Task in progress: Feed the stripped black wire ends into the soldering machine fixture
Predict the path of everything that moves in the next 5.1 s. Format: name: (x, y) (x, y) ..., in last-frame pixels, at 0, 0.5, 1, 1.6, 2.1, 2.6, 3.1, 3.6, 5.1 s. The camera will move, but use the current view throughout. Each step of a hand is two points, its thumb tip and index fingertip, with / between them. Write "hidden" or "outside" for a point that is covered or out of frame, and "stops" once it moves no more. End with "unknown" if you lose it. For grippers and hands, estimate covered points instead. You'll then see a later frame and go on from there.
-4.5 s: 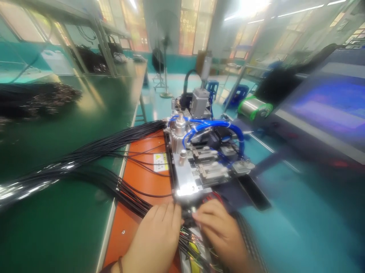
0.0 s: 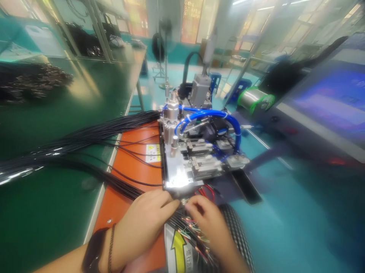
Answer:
bundle of black cables with stripped ends: (123, 188) (123, 188) (123, 189) (123, 190) (123, 191) (122, 191) (122, 190) (121, 196) (117, 191)
single black cable: (131, 187) (131, 186) (131, 187) (131, 189) (131, 190) (130, 189) (130, 188) (135, 176) (135, 176)
left hand: (168, 210)/(181, 205) (168, 209)/(180, 208) (166, 213)/(180, 206) (167, 216)/(182, 207) (170, 217)/(183, 206) (170, 218)/(183, 208) (158, 217)/(168, 215) (160, 225)/(168, 218) (160, 217)/(174, 206)
right hand: (187, 203)/(187, 212) (188, 202)/(189, 209) (188, 199)/(186, 202) (189, 197)/(186, 202) (190, 199)/(187, 204) (188, 199)/(187, 205) (189, 200)/(183, 197) (188, 197)/(186, 201) (186, 215)/(183, 217)

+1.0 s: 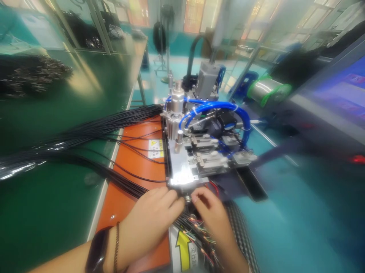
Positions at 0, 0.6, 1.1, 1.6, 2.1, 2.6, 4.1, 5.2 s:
single black cable: (133, 182) (134, 184) (134, 185) (133, 184) (133, 184) (138, 172) stops
left hand: (170, 209)/(184, 202) (171, 212)/(186, 203) (174, 213)/(187, 203) (174, 215)/(188, 204) (162, 213)/(172, 212) (163, 221)/(172, 214) (164, 214)/(178, 202) (174, 213)/(182, 207)
right hand: (193, 195)/(191, 198) (193, 194)/(190, 199) (195, 195)/(191, 201) (192, 196)/(191, 202) (193, 197)/(187, 193) (193, 194)/(190, 197) (191, 212)/(187, 214) (199, 206)/(194, 208)

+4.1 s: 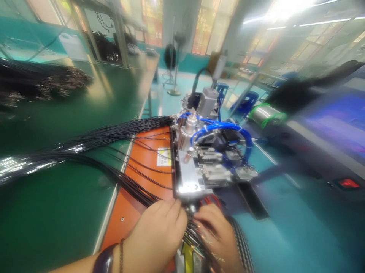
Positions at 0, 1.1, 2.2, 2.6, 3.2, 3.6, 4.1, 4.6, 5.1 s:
left hand: (173, 220)/(186, 210) (182, 219)/(190, 215) (174, 226)/(184, 222) (176, 216)/(189, 211) (180, 220)/(194, 212) (179, 220)/(194, 211) (175, 220)/(192, 212) (173, 222)/(186, 216) (168, 221)/(178, 220)
right hand: (197, 221)/(194, 222) (205, 215)/(201, 216) (192, 211)/(190, 211) (195, 207)/(196, 215) (197, 209)/(197, 217) (197, 208)/(199, 214) (199, 206)/(197, 211) (198, 206)/(194, 203) (202, 210)/(194, 207)

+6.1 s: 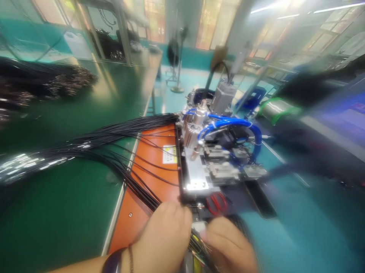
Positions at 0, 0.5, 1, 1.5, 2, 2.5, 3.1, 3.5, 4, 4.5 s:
left hand: (179, 227)/(182, 224) (179, 217)/(188, 202) (179, 213)/(188, 214) (186, 218)/(189, 223) (186, 221)/(193, 221) (185, 221)/(191, 228) (181, 220)/(190, 223) (184, 219)/(189, 225) (187, 219)/(192, 225) (187, 217)/(201, 211)
right hand: (207, 244)/(197, 240) (208, 223)/(202, 222) (206, 217)/(204, 221) (201, 217)/(199, 218) (214, 204)/(212, 208) (206, 209)/(204, 214) (214, 209)/(209, 201) (206, 211)/(202, 211) (206, 213)/(200, 216) (207, 207)/(203, 214)

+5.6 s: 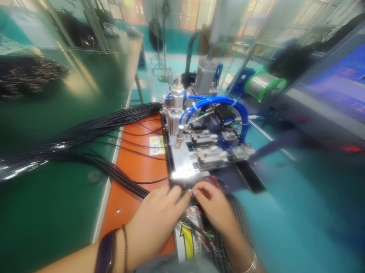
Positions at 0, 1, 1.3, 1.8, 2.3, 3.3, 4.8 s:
bundle of black cables with stripped ends: (127, 183) (127, 183) (126, 190) (126, 188) (125, 185) (123, 186) (128, 181)
left hand: (170, 209)/(189, 197) (170, 208)/(175, 210) (166, 217)/(173, 202) (167, 218)/(174, 198) (175, 211)/(184, 201) (169, 210)/(175, 218) (180, 204)/(189, 196)
right hand: (195, 189)/(192, 194) (191, 188)/(193, 194) (196, 190)/(195, 188) (195, 217)/(189, 214) (193, 204)/(187, 205) (189, 201)/(183, 206) (194, 188)/(192, 189)

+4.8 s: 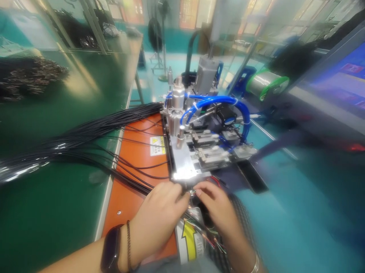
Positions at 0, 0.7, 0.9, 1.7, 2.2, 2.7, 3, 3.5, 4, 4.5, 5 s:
bundle of black cables with stripped ends: (129, 182) (130, 182) (130, 183) (128, 184) (127, 191) (126, 183) stops
left hand: (182, 205)/(191, 197) (178, 206)/(192, 196) (180, 207)/(192, 197) (176, 206)/(183, 206) (167, 218)/(175, 210) (165, 200)/(173, 193) (169, 205)/(180, 194) (175, 214)/(185, 211) (177, 206)/(180, 213) (178, 207)/(179, 216) (176, 211)/(182, 214)
right hand: (196, 189)/(193, 190) (197, 190)/(195, 195) (196, 192)/(195, 197) (196, 190)/(193, 193) (202, 195)/(199, 189) (195, 221)/(186, 211) (197, 204)/(190, 202) (198, 206)/(194, 206) (192, 205)/(189, 209) (199, 199)/(195, 201) (191, 204)/(188, 210)

